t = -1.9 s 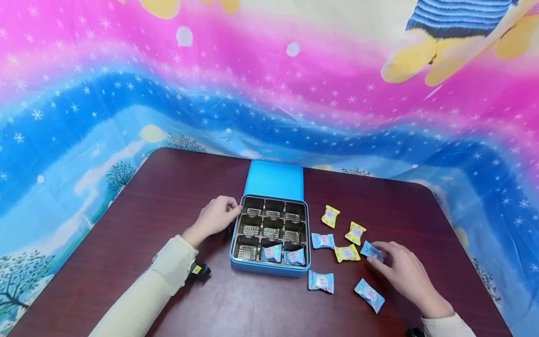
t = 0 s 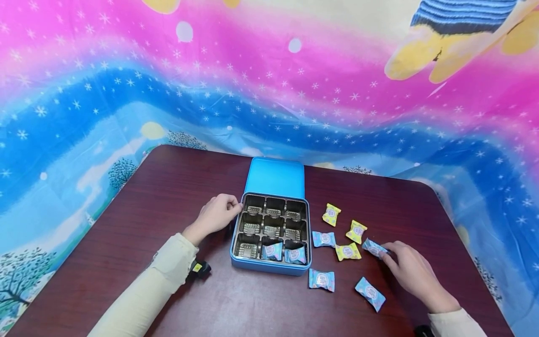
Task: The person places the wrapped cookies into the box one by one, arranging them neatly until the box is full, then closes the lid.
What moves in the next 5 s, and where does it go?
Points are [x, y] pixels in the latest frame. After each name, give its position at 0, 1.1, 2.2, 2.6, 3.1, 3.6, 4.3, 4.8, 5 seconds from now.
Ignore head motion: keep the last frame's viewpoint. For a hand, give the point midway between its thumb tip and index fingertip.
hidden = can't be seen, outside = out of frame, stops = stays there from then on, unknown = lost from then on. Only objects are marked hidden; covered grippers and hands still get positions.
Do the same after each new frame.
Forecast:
blue wrapped cookie: [375, 249] [369, 245] [347, 241] [336, 241] [317, 240] [299, 240] [286, 240] [277, 241] [272, 241]
right hand: [384, 254] [377, 248] [356, 247] [344, 245] [327, 246] [309, 246] [295, 245] [284, 246] [280, 246]

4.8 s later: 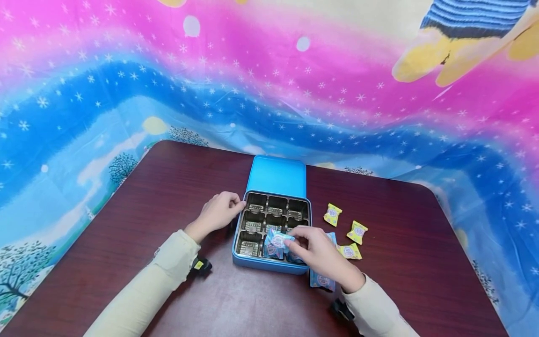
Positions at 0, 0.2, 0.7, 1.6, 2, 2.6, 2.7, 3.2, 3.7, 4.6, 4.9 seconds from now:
blue wrapped cookie: [280, 240] [275, 240] [263, 243] [249, 245] stops
right hand: [287, 245] [282, 245] [271, 247] [258, 250] [254, 245] [255, 251] [255, 253] [254, 255] [253, 252] [258, 251] [263, 252]

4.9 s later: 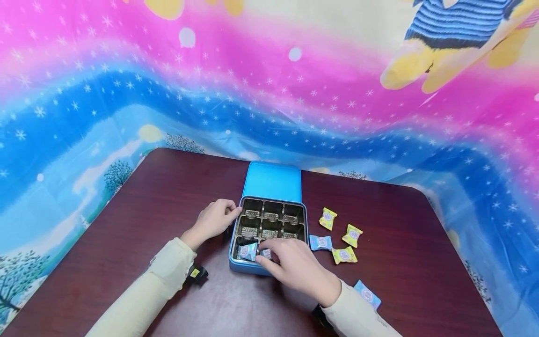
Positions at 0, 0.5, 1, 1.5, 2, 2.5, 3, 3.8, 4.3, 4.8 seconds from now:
right hand: [259, 257] [269, 255] [279, 253] [292, 253] [306, 253] [327, 247] [342, 246] [351, 253] stops

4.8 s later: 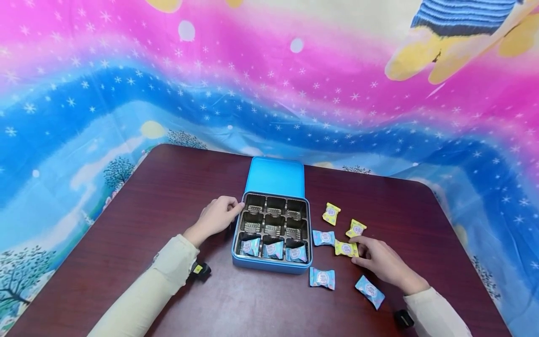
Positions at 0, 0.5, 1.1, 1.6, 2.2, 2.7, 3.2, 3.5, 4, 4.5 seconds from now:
yellow wrapped cookie: [346, 249] [347, 247] [347, 247] [346, 246] [345, 242] [340, 240] [331, 236] [327, 232] [323, 229] [318, 227]
right hand: [353, 252] [354, 250] [354, 251] [354, 250] [353, 245] [349, 241] [340, 238] [336, 235] [332, 230] [326, 228]

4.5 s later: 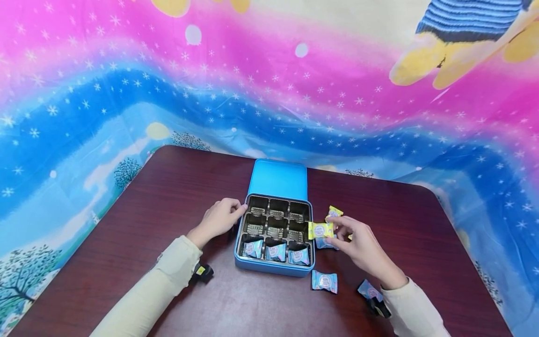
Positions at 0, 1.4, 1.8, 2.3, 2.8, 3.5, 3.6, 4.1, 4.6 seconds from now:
yellow wrapped cookie: [321, 230] [298, 234] stops
right hand: [329, 231] [302, 232] [308, 232] [314, 230] [321, 230] [330, 233] [331, 233] [336, 235] [346, 235]

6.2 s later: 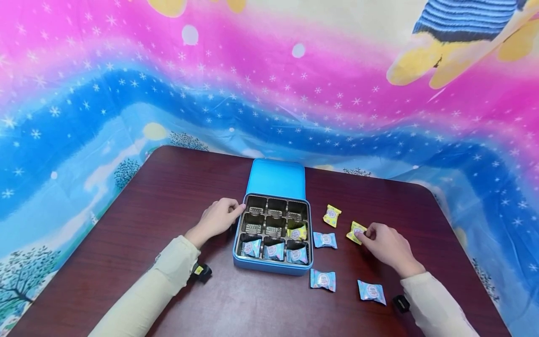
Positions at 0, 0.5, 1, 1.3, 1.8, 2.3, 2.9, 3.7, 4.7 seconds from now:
yellow wrapped cookie: [356, 232] [356, 229] [356, 229] [357, 231] [357, 232] [356, 232] [357, 227] [341, 222] [319, 226]
right hand: [364, 240] [362, 240] [363, 241] [364, 240] [364, 240] [364, 239] [362, 232] [343, 225] [324, 228]

